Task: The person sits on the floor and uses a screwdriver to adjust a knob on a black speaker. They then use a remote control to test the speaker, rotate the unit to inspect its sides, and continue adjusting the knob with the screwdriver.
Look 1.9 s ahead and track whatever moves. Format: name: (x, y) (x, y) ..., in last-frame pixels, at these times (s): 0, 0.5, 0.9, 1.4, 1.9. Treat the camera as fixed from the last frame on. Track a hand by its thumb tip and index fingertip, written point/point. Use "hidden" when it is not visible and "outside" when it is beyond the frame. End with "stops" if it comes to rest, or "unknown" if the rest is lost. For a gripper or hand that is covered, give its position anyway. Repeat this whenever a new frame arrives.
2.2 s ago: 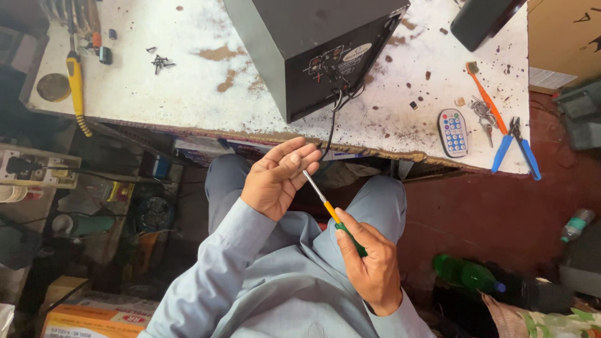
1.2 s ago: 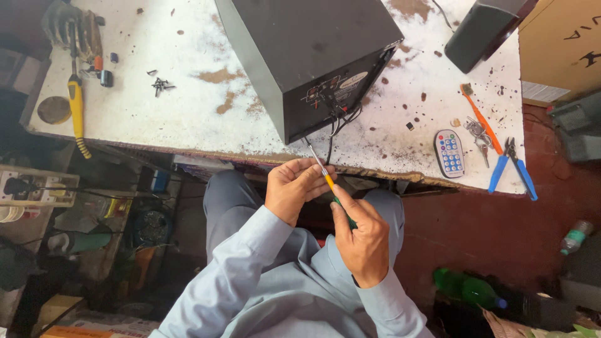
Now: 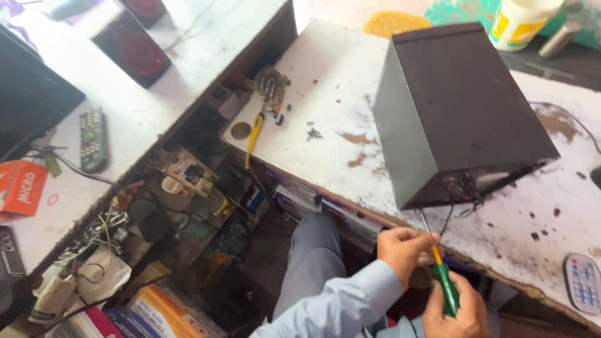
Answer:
left hand: (434, 236)/(433, 238) (441, 242)/(437, 243) (445, 249)/(444, 250) (442, 245)/(437, 244) (443, 246)/(443, 247)
right hand: (437, 277)/(448, 273) (443, 279)/(457, 273) (444, 274)/(442, 271) (459, 270)/(435, 274) (444, 266)/(440, 267)

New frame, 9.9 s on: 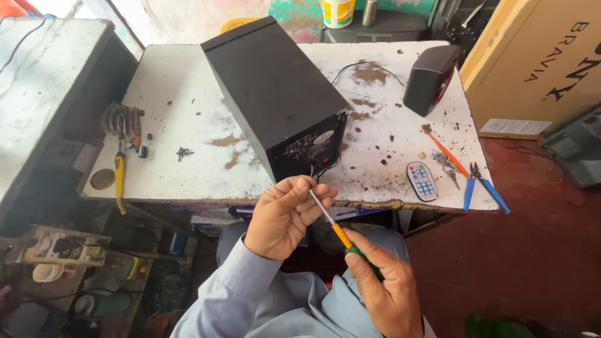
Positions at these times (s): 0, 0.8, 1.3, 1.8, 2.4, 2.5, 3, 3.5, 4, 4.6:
green and yellow screwdriver: (346, 241) (365, 195) (363, 172) (364, 172) (364, 171) (363, 173) (363, 169) (357, 168) (364, 165) (360, 163)
left hand: (300, 181)/(310, 185) (326, 163)/(340, 156) (343, 159)/(345, 141) (347, 160)/(353, 143) (349, 154)/(358, 144) (348, 155)/(359, 147) (347, 153)/(359, 149) (346, 149)/(358, 143) (292, 99)/(285, 112) (299, 49)/(252, 28)
right hand: (351, 257)/(350, 230) (366, 210)/(371, 192) (365, 185)/(369, 164) (366, 183)/(370, 164) (375, 180)/(370, 188) (375, 175)/(369, 179) (373, 174)/(371, 192) (358, 177)/(362, 184) (368, 169)/(367, 181) (366, 165)/(370, 172)

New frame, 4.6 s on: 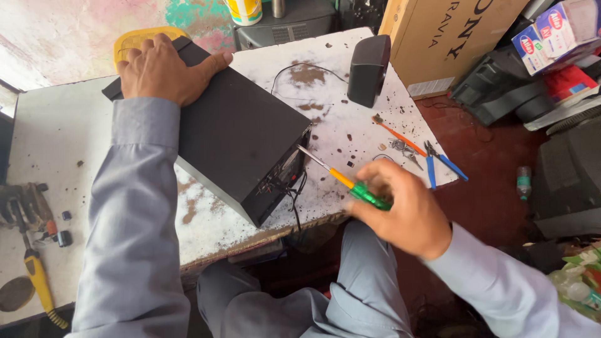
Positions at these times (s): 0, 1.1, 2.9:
green and yellow screwdriver: (347, 183) (356, 173) (410, 184)
left hand: (231, 61)/(159, 41) (230, 60)/(159, 42) (57, 141)/(55, 141)
right hand: (357, 185)/(360, 189) (357, 200)/(367, 172) (412, 187)/(401, 194)

